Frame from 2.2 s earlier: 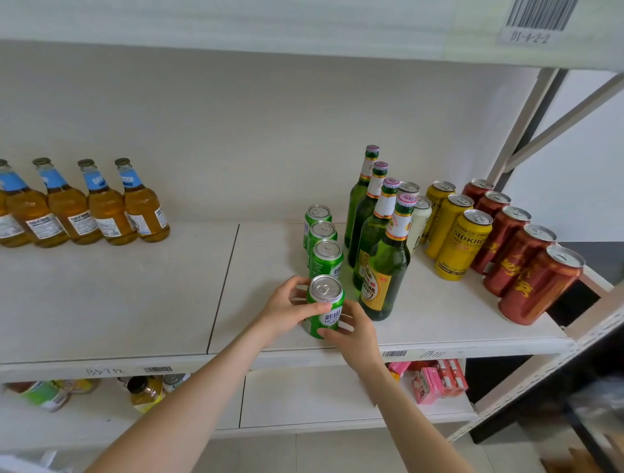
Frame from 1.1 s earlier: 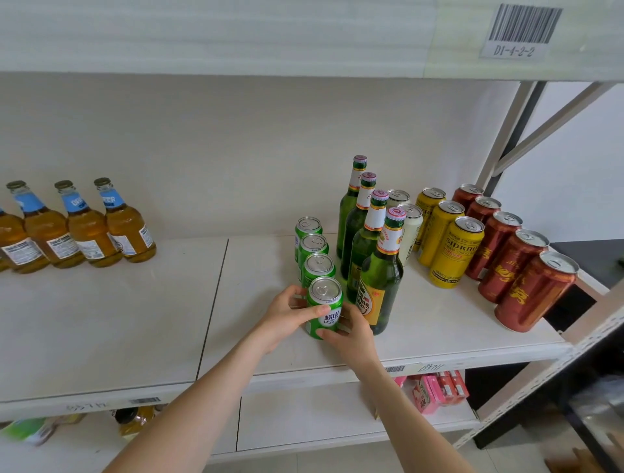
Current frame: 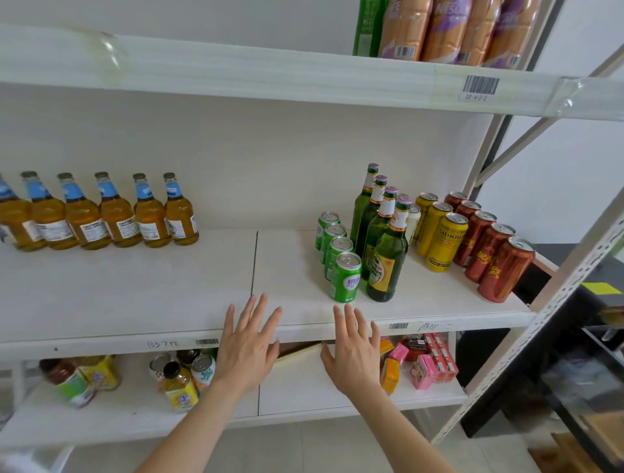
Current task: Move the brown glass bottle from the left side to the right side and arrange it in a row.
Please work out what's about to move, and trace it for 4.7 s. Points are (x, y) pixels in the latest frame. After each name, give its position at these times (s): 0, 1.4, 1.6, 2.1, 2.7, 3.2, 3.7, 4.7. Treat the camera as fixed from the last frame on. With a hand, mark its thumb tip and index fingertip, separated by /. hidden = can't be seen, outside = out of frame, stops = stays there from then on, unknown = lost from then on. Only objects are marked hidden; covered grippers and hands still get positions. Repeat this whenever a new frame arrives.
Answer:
brown glass bottle with blue neck label: (179, 215) (179, 215) (179, 215) (179, 215) (185, 218) (190, 226) (188, 240) (186, 305)
brown glass bottle with blue neck label: (150, 216) (150, 216) (150, 216) (150, 216) (164, 220) (158, 233) (132, 254) (120, 310)
left hand: (273, 349)/(274, 314) (111, 278)/(111, 245) (121, 258)/(119, 228) (156, 222)/(139, 195) (173, 236)/(159, 218) (169, 250)/(158, 227) (146, 267)/(137, 253) (129, 338)/(132, 312)
right hand: (323, 340)/(339, 303) (156, 273)/(175, 240) (161, 252)/(180, 222) (177, 225)/(200, 205) (174, 226)/(189, 208) (178, 235)/(194, 217) (180, 238)/(195, 231) (174, 300)/(197, 287)

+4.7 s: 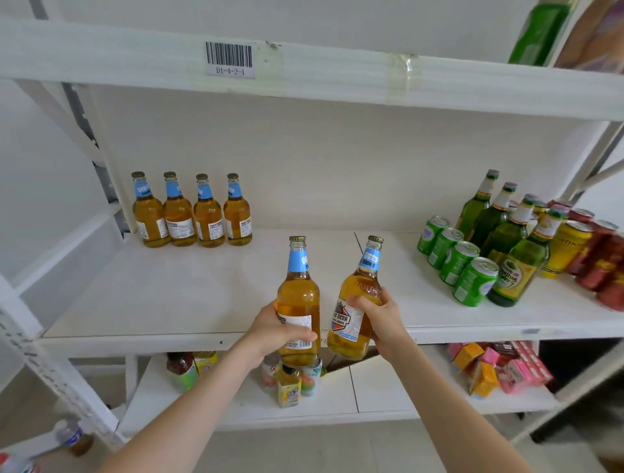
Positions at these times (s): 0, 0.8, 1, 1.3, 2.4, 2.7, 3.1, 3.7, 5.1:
brown glass bottle with blue neck label: (357, 305) (486, 317) (474, 298) (446, 262) (410, 228) (409, 229) (409, 228) stops
brown glass bottle with blue neck label: (297, 308) (435, 323) (426, 302) (403, 263) (379, 229) (377, 230) (381, 229) stops
left hand: (319, 336)/(305, 311) (459, 352)/(434, 324) (446, 328)/(424, 302) (417, 288)/(401, 265) (392, 248)/(374, 226) (380, 251)/(366, 237) (383, 248)/(368, 235) (383, 243)/(370, 231) (365, 297)/(361, 271)
right hand: (347, 301)/(359, 288) (469, 312)/(473, 295) (459, 295)/(464, 279) (431, 262)/(441, 249) (397, 236)/(410, 220) (401, 245)/(414, 233) (403, 241)/(414, 232) (401, 237)/(412, 229) (409, 293)/(424, 271)

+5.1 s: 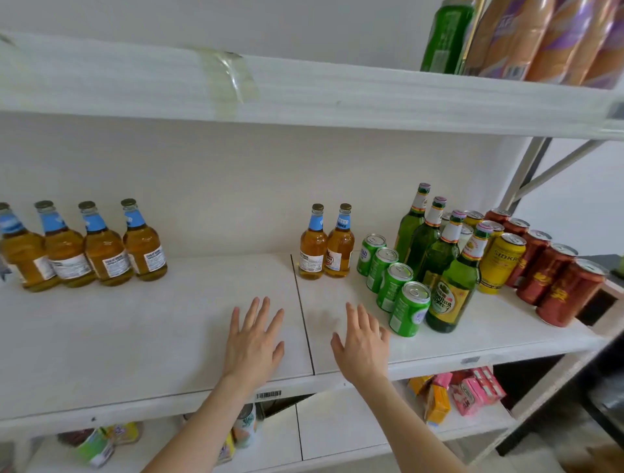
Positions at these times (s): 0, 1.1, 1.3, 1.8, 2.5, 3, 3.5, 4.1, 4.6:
brown glass bottle with blue neck label: (143, 248) (143, 248) (143, 248) (143, 248) (145, 246) (146, 250) (138, 268) (114, 297) (117, 339)
brown glass bottle with blue neck label: (104, 252) (104, 252) (104, 252) (104, 252) (113, 251) (111, 254) (82, 275) (34, 313) (43, 340)
left hand: (283, 340)/(280, 307) (59, 438)/(68, 386) (29, 409)/(40, 358) (54, 341)/(58, 303) (110, 246)/(96, 228) (112, 231)/(107, 228) (74, 243)/(70, 236) (9, 268)/(11, 262) (27, 293)/(31, 289)
right hand: (333, 330)/(350, 301) (135, 406)/(172, 359) (101, 390)/(141, 348) (106, 327)/(137, 297) (134, 266)/(165, 239) (131, 266)/(157, 241) (122, 277)/(153, 254) (97, 306)/(129, 284) (101, 346)/(134, 322)

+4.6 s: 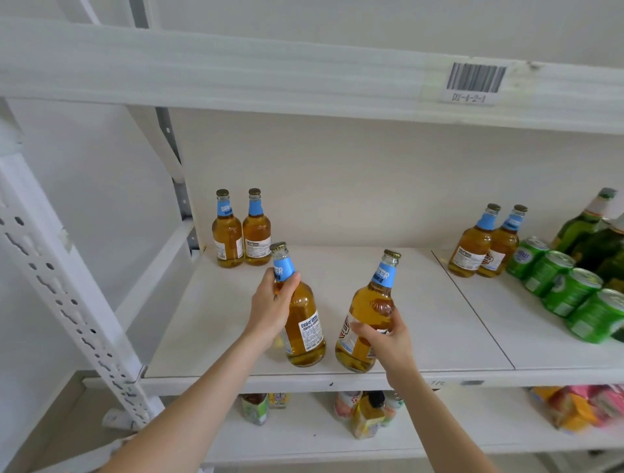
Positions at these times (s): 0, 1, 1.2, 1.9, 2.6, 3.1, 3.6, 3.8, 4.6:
brown glass bottle with blue neck label: (369, 318) (551, 333) (552, 314) (539, 269) (528, 264) (522, 262) stops
brown glass bottle with blue neck label: (297, 312) (476, 330) (479, 307) (492, 270) (491, 266) (480, 265) (476, 265) (477, 265) (480, 269)
left hand: (295, 272)/(289, 268) (478, 288)/(467, 290) (486, 273)/(472, 274) (501, 249)/(491, 244) (505, 252)/(488, 241) (494, 278)/(471, 260) (490, 278)/(464, 260) (492, 278)/(469, 259) (468, 316)/(468, 287)
right hand: (351, 323)/(368, 304) (524, 338)/(535, 319) (525, 319)/(537, 301) (515, 280)/(533, 261) (508, 281)/(524, 259) (508, 280)/(521, 261) (506, 278)/(518, 262) (507, 279)/(517, 262) (519, 309)/(531, 280)

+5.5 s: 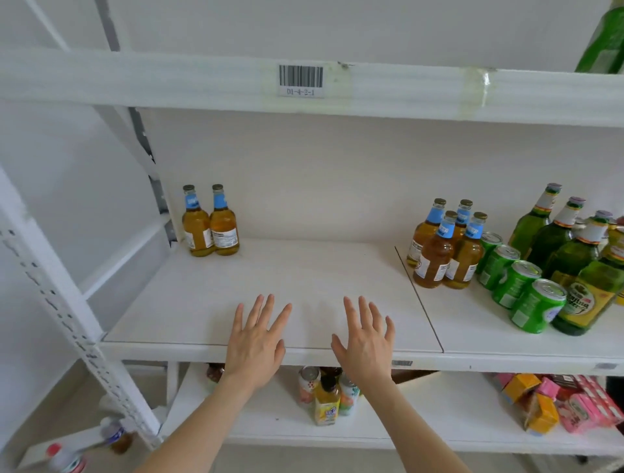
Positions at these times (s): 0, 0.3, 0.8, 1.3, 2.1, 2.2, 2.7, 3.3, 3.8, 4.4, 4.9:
brown glass bottle with blue neck label: (223, 226) (223, 226) (223, 226) (223, 226) (225, 230) (225, 232) (233, 249) (249, 284) (316, 307) (420, 306) (487, 289)
brown glass bottle with blue neck label: (197, 227) (197, 227) (197, 227) (197, 227) (196, 233) (193, 236) (184, 257) (187, 284) (236, 308) (321, 302) (402, 286)
left hand: (286, 334)/(288, 298) (235, 312)/(239, 277) (176, 258)/(175, 228) (197, 220)/(182, 204) (199, 210)/(197, 209) (197, 212)/(195, 210) (179, 224)/(180, 226) (183, 243)/(185, 247) (237, 264)/(236, 266) (328, 259)/(326, 264) (416, 249)/(409, 251)
right hand: (329, 329)/(349, 294) (280, 303)/(297, 273) (221, 257)/(239, 232) (222, 237)/(245, 216) (211, 240)/(231, 221) (211, 241)/(231, 224) (219, 256)/(235, 244) (234, 287)/(252, 276) (298, 309)/(318, 295) (402, 308)/(416, 295) (469, 292)/(484, 282)

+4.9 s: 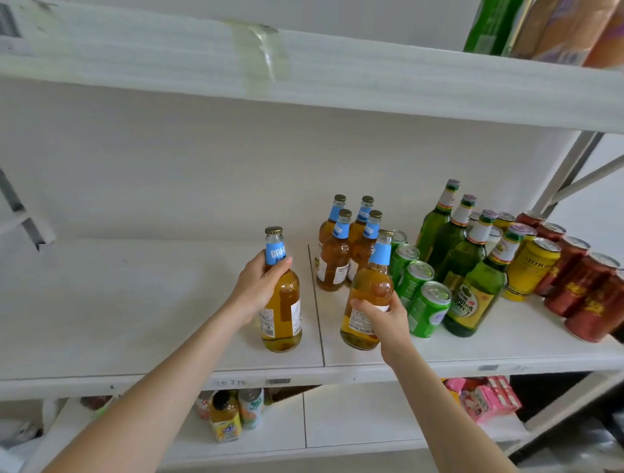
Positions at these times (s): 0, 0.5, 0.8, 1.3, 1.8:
brown glass bottle with blue neck label: (370, 296) (382, 283) (379, 278) (376, 278) (374, 277)
brown glass bottle with blue neck label: (279, 296) (330, 284) (339, 278) stops
left hand: (289, 255)/(287, 257) (341, 255)/(332, 248) (350, 255)/(343, 245) (355, 259)/(348, 250) (346, 300)/(328, 277)
right hand: (352, 300)/(369, 289) (364, 294)/(382, 274) (361, 291)/(378, 267) (360, 297)/(376, 268) (364, 297)/(381, 275)

